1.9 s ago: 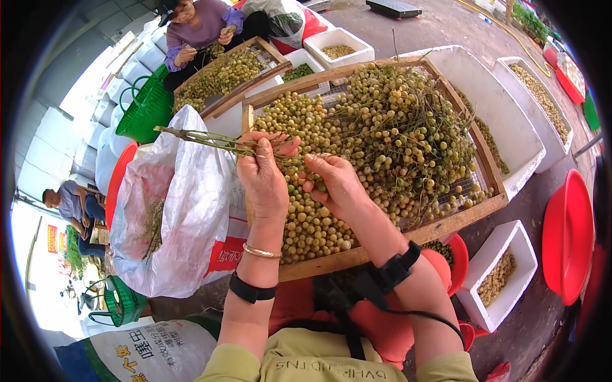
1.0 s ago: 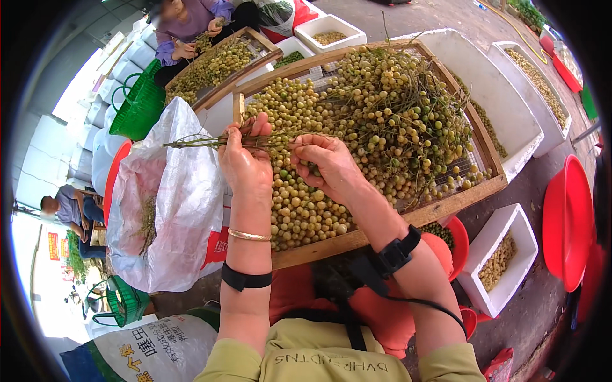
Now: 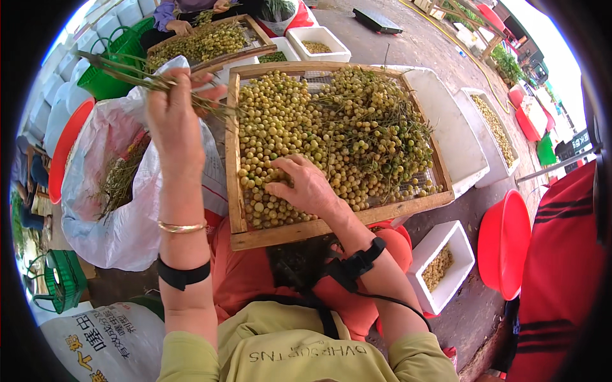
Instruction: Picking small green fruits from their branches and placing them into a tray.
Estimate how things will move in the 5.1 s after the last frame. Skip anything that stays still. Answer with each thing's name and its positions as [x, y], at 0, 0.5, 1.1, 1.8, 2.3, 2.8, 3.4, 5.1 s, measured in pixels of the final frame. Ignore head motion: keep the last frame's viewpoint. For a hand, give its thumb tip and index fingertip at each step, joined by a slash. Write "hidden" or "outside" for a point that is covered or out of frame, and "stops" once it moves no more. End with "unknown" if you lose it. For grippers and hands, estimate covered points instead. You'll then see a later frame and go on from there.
bundle of long green stems: [161, 84] [118, 172] hidden hidden hidden hidden hidden hidden
small twig with yellow-green fruits: hidden [330, 163] [302, 137] [290, 175] [293, 166] [298, 171] [293, 159] [318, 156]
left hand: [181, 78]/[189, 74] [108, 167]/[98, 162] [289, 157]/[293, 154] [290, 162]/[300, 165] [299, 166]/[295, 169] [295, 164]/[291, 171] [294, 159]/[290, 166] [322, 160]/[318, 157]
right hand: [280, 177]/[283, 169] [335, 163]/[328, 159] [311, 130]/[311, 133] [298, 178]/[296, 158] [298, 174]/[299, 176] [298, 178]/[300, 179] [306, 165]/[299, 165] [343, 139]/[318, 145]

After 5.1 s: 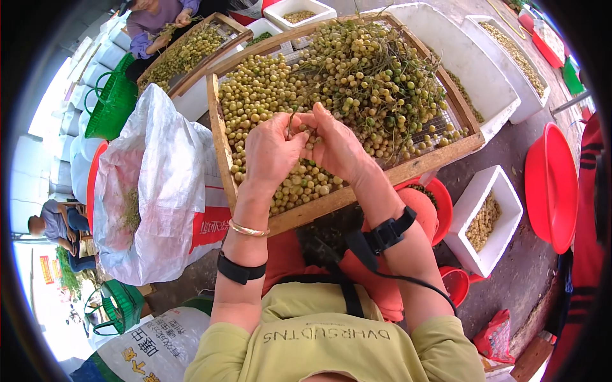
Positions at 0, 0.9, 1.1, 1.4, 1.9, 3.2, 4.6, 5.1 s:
small twig with yellow-green fruits: [298, 131] [282, 135] [275, 138] [275, 143] [261, 136] [239, 145] [267, 133] [283, 126]
left hand: [304, 134]/[300, 132] [274, 112]/[276, 117] [277, 112]/[278, 117] [275, 115]/[277, 119] [247, 113]/[255, 115] [233, 122]/[245, 121] [251, 112]/[262, 115] [270, 111]/[275, 113]
right hand: [320, 104]/[295, 119] [297, 132]/[292, 133] [290, 142]/[291, 144] [292, 143]/[292, 144] [295, 134]/[291, 137] [381, 142]/[367, 130] [292, 143]/[283, 143] [287, 126]/[283, 135]

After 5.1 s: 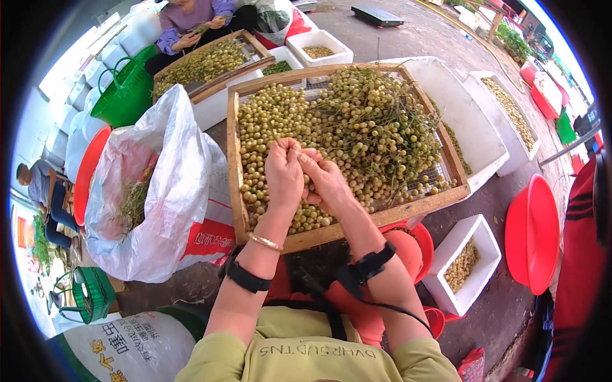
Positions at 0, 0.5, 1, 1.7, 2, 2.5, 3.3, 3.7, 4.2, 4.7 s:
small twig with yellow-green fruits: [299, 158] [287, 164] hidden hidden hidden hidden hidden hidden hidden hidden
thin branch with yellow and green fruits: hidden hidden hidden [298, 117] [284, 129] [298, 164] [272, 163] [278, 166] [282, 167] [286, 164]
left hand: [290, 142]/[294, 144] [278, 142]/[282, 144] [123, 183]/[121, 178] [290, 151]/[272, 121] [301, 153]/[307, 152] [300, 148]/[307, 153] [270, 146]/[277, 146] [277, 151]/[284, 151] [279, 154]/[283, 156] [290, 152]/[291, 155]
right hand: [304, 158]/[297, 165] [299, 175]/[296, 180] [404, 109]/[402, 104] [309, 80]/[318, 83] [297, 110]/[301, 103] [312, 161]/[313, 147] [312, 164]/[303, 159] [303, 176]/[296, 176] [306, 178]/[312, 185] [300, 174]/[306, 172]

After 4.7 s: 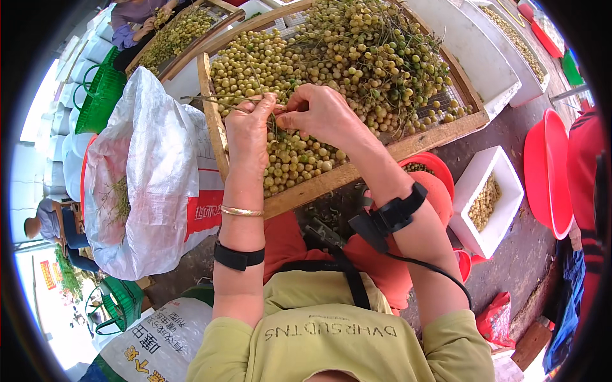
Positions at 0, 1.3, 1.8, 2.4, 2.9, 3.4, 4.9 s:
thin branch with yellow and green fruits: [268, 110] [258, 110] [273, 103] [264, 102] [255, 102] [263, 95] [273, 98]
left hand: [269, 95]/[271, 99] [244, 91]/[254, 88] [260, 87]/[270, 84] [250, 85]/[257, 83] [244, 85]/[249, 84] [243, 85]/[253, 80] [255, 81]/[267, 79]
right hand: [286, 118]/[294, 114] [307, 102]/[297, 103] [297, 99]/[295, 102] [297, 109]/[294, 105] [305, 98]/[299, 100] [290, 105]/[286, 107] [284, 105]/[287, 109]

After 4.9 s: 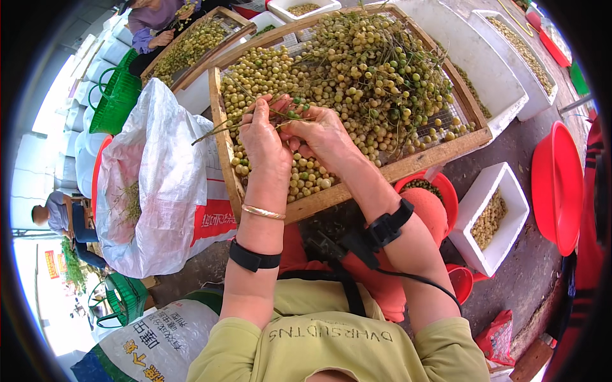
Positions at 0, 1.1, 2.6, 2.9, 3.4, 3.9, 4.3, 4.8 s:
thin branch with yellow and green fruits: [275, 117] [273, 115] [280, 116] [288, 119] [279, 122] [282, 122] [275, 118] [288, 116]
left hand: [260, 100]/[270, 98] [255, 103]/[266, 100] [268, 100]/[278, 99] [277, 102]/[286, 102] [268, 106]/[278, 103] [273, 109]/[285, 108] [258, 97]/[271, 95] [277, 104]/[288, 105]
right hand: [285, 124]/[289, 128] [286, 127]/[283, 131] [296, 115]/[294, 114] [302, 118]/[301, 117] [296, 131]/[299, 128] [293, 133]/[296, 130] [313, 120]/[303, 114] [309, 114]/[307, 119]

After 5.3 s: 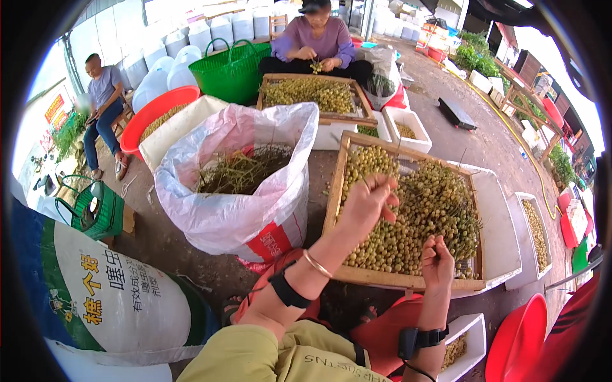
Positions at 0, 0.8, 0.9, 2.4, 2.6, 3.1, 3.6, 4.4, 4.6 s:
tiny fruit sprig: hidden hidden hidden hidden [433, 203] [384, 228] [366, 210] [379, 232] [373, 225]
left hand: [386, 182]/[392, 184] [242, 139]/[236, 128] [249, 139]/[243, 127] [390, 209]/[384, 208] [388, 188]/[387, 190] [378, 204]/[381, 207] [366, 198]/[369, 200] [379, 217]/[382, 220] [375, 206]/[376, 208]
right hand: [443, 241]/[442, 237] [471, 282]/[471, 278] [478, 265]/[477, 261] [436, 186]/[452, 174] [438, 204]/[436, 196] [396, 225]/[393, 223] [459, 291]/[455, 289] [375, 238]/[370, 241] [371, 233]/[370, 244]

